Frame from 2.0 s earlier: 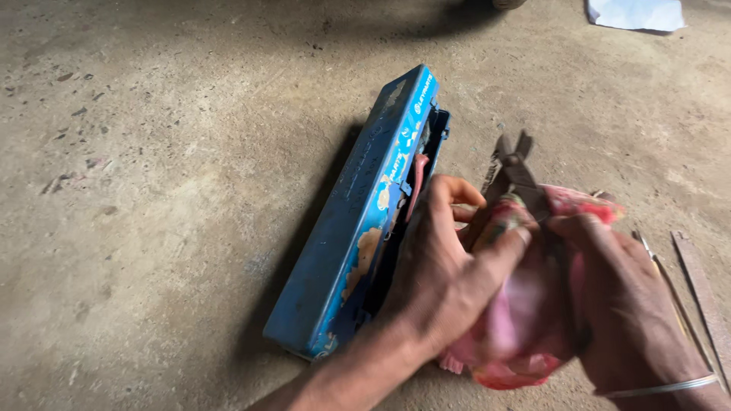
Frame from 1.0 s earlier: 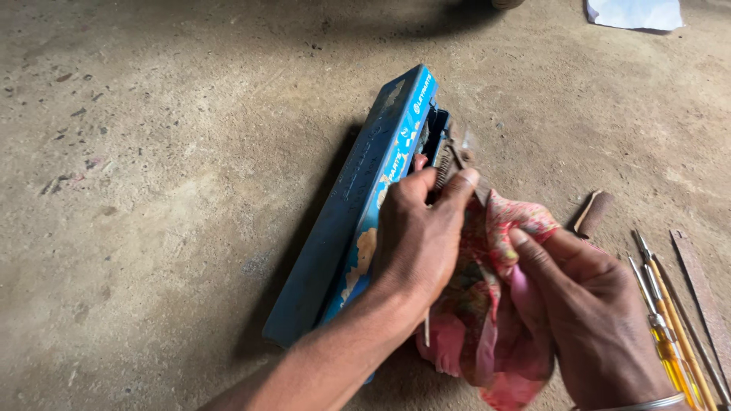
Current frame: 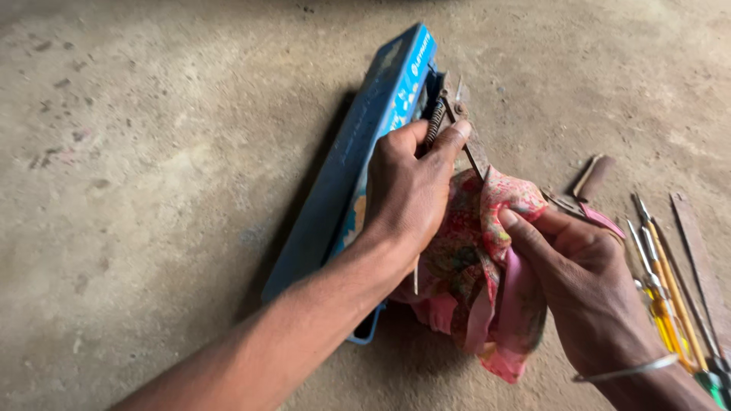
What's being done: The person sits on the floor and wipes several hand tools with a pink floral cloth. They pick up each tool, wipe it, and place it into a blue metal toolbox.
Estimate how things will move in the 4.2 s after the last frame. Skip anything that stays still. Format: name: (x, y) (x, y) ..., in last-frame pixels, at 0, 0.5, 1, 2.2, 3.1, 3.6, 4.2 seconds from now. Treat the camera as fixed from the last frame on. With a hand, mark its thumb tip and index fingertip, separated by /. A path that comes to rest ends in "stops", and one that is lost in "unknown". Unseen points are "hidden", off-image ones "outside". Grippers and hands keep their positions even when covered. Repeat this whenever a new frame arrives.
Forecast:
rusty spring-loaded wire stripper: (463, 154) (471, 158) (473, 160) (530, 251) (539, 241) (547, 231) (493, 192)
pink floral cloth: (482, 268) (495, 266) (494, 273) (534, 246) (535, 233) (545, 227) (534, 308)
left hand: (464, 125)/(447, 171) (475, 128)/(459, 172) (468, 131)/(459, 173) (532, 234)/(507, 264) (531, 244)/(521, 264) (522, 256)/(513, 221) (493, 195)/(482, 206)
right hand: (518, 227)/(497, 234) (524, 229)/(503, 241) (522, 233)/(500, 253) (570, 196)/(555, 187) (571, 189)/(563, 186) (591, 196)/(588, 192) (517, 289)/(522, 271)

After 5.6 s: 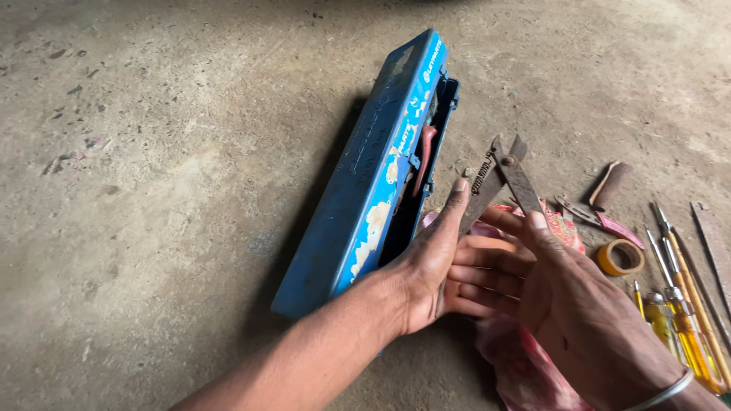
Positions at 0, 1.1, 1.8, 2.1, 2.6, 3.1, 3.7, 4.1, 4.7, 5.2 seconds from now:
rusty spring-loaded wire stripper: (498, 205) (469, 189) (419, 180) (413, 201) (398, 224) (392, 226) (381, 250) hidden hidden hidden
left hand: (453, 184)/(512, 253) (445, 156)/(453, 214) (442, 173)/(423, 200) (418, 208)/(404, 196) (391, 222)/(390, 203) (389, 241)/(376, 228) (383, 245)/(370, 234) (379, 239)/(380, 233) (404, 243)/(405, 228) (445, 234)/(437, 230)
right hand: (533, 222)/(476, 220) (510, 198)/(453, 215) (442, 218)/(402, 206) (410, 237)/(381, 234) (409, 235)/(380, 233) (390, 242)/(370, 241) (386, 277)/(393, 272) (399, 278)/(406, 284) (417, 271)/(412, 253) (444, 260)/(442, 224)

